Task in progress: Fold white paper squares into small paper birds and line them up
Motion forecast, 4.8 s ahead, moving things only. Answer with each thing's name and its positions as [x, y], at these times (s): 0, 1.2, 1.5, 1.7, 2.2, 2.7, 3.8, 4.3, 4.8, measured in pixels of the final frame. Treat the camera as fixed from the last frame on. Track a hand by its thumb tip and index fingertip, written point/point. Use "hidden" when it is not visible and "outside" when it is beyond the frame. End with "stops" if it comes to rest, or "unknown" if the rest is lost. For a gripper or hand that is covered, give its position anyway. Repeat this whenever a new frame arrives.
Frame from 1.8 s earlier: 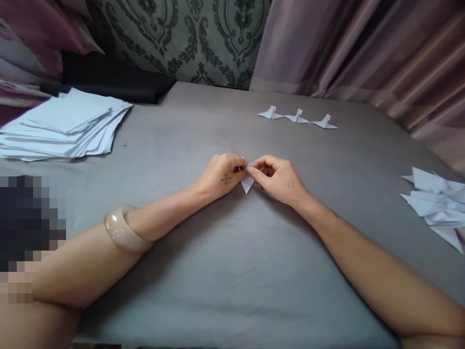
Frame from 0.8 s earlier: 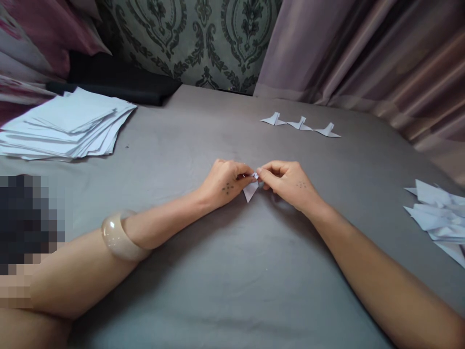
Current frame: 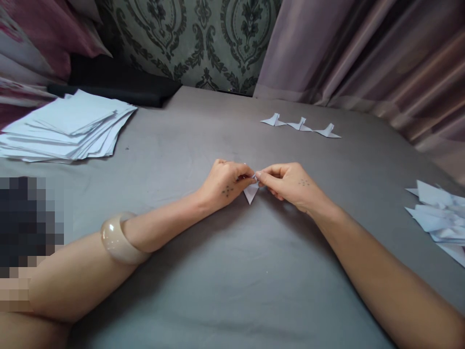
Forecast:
white paper bird: [251, 190] [252, 189] [253, 189] [253, 185] [245, 175] [247, 173] [251, 179] [250, 183] [248, 187]
left hand: [253, 179]/[254, 182] [256, 179]/[256, 183] [256, 179]/[256, 185] [254, 176]/[255, 181] [245, 166]/[243, 171] [234, 177]/[243, 161] [246, 182]/[243, 169] [248, 180]/[248, 183] [244, 180]/[244, 185]
right hand: [256, 174]/[258, 183] [255, 176]/[260, 183] [255, 177]/[264, 184] [258, 170]/[269, 179] [263, 168]/[266, 177] [257, 183]/[258, 184] [262, 177]/[256, 180] [258, 183]/[256, 183] [251, 174]/[253, 185]

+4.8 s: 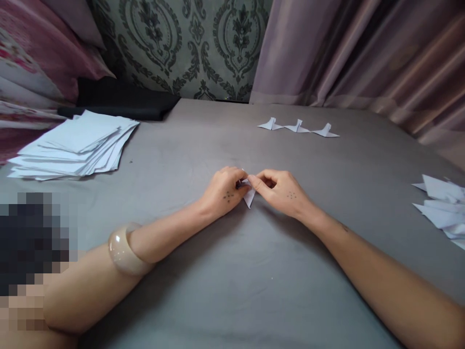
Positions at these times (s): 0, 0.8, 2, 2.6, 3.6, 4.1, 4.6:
white paper bird: [248, 192] [249, 193] [251, 194] [253, 195] [244, 174] [243, 172] [243, 170]
left hand: [244, 185]/[245, 191] [249, 186]/[253, 188] [253, 186]/[256, 189] [253, 186]/[256, 191] [242, 174]/[234, 178] [230, 175]/[238, 172] [237, 175]/[240, 178]
right hand: [250, 179]/[253, 190] [255, 184]/[255, 187] [259, 190]/[262, 193] [261, 190]/[267, 191] [254, 186]/[252, 183] [256, 179]/[250, 179] [248, 177]/[246, 178]

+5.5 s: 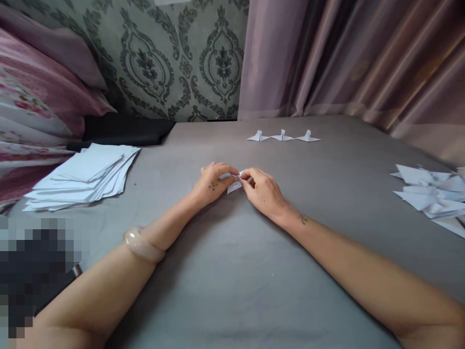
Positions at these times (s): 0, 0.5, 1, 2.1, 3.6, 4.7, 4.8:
white paper bird: [235, 182] [235, 183] [235, 182] [230, 162] [234, 138] stops
left hand: [238, 178]/[239, 177] [237, 177]/[239, 178] [237, 177]/[240, 180] [219, 176]/[222, 172] [198, 164]/[199, 162] [97, 160]/[85, 159] [103, 162]/[90, 158]
right hand: [243, 181]/[241, 180] [241, 180]/[240, 178] [243, 182]/[240, 183] [235, 163]/[235, 168] [247, 167]/[242, 170] [262, 191]/[260, 193] [262, 192]/[259, 192]

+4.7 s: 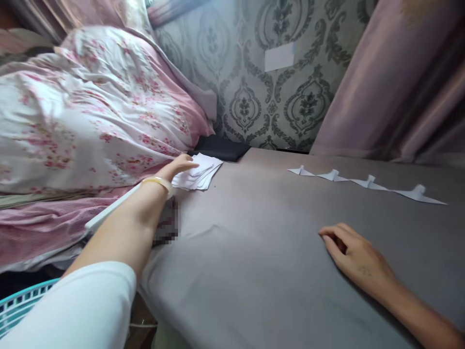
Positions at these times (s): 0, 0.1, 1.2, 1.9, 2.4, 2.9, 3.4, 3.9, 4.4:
white paper square: [193, 167] [193, 167] [194, 167] [254, 171] [304, 232] [309, 234] [305, 232] stops
left hand: [200, 165]/[194, 163] [202, 167]/[196, 163] [201, 166]/[196, 164] [252, 168]/[256, 169] [297, 209]/[295, 216] [292, 241]/[300, 237] [293, 236]/[287, 238] [289, 230]/[282, 234] [287, 230]/[281, 234]
right hand: [324, 237]/[320, 238] [323, 237]/[320, 237] [321, 238]/[320, 238] [331, 233]/[327, 225] [341, 248]/[314, 239] [332, 251]/[316, 245] [327, 248]/[324, 251] [324, 242]/[333, 254] [325, 243]/[334, 254]

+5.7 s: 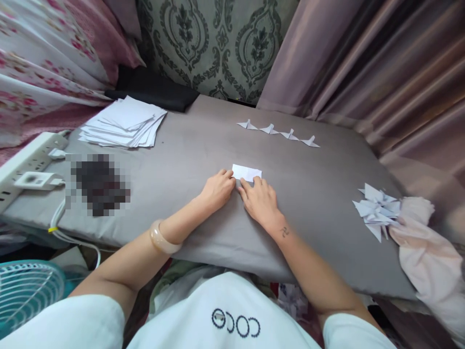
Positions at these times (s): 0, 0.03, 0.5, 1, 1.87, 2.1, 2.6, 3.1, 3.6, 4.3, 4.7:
left hand: [230, 185]/[232, 188] [230, 184]/[231, 188] [245, 180]/[243, 177] [253, 181]/[250, 176] [238, 166]/[243, 166] [235, 179]/[244, 177] [245, 171]/[242, 175] [244, 172]/[240, 175] [243, 171]/[242, 171] [241, 173]/[247, 172] [239, 170]/[244, 171]
right hand: [240, 189]/[242, 180] [241, 189]/[243, 180] [265, 180]/[264, 187] [271, 164]/[265, 170] [259, 180]/[247, 176] [252, 180]/[248, 179] [254, 174]/[257, 180] [253, 174]/[256, 180] [253, 174]/[257, 179] [254, 174]/[249, 173] [260, 176]/[254, 174]

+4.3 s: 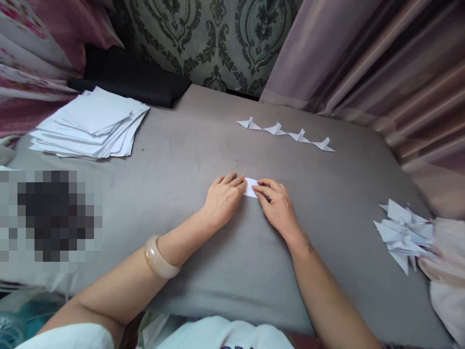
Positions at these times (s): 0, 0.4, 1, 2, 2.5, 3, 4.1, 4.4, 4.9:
left hand: [241, 190]/[248, 187] [238, 187]/[244, 187] [246, 192]/[243, 188] [248, 183]/[249, 176] [238, 194]/[248, 189] [250, 187]/[247, 190] [251, 186]/[249, 180] [249, 188]/[249, 190] [244, 193]/[242, 195]
right hand: [257, 191]/[250, 188] [264, 194]/[256, 191] [263, 196]/[263, 174] [264, 194]/[260, 188] [259, 196]/[253, 193] [259, 190]/[256, 192] [265, 194]/[263, 181] [260, 197]/[253, 192] [257, 195]/[254, 197]

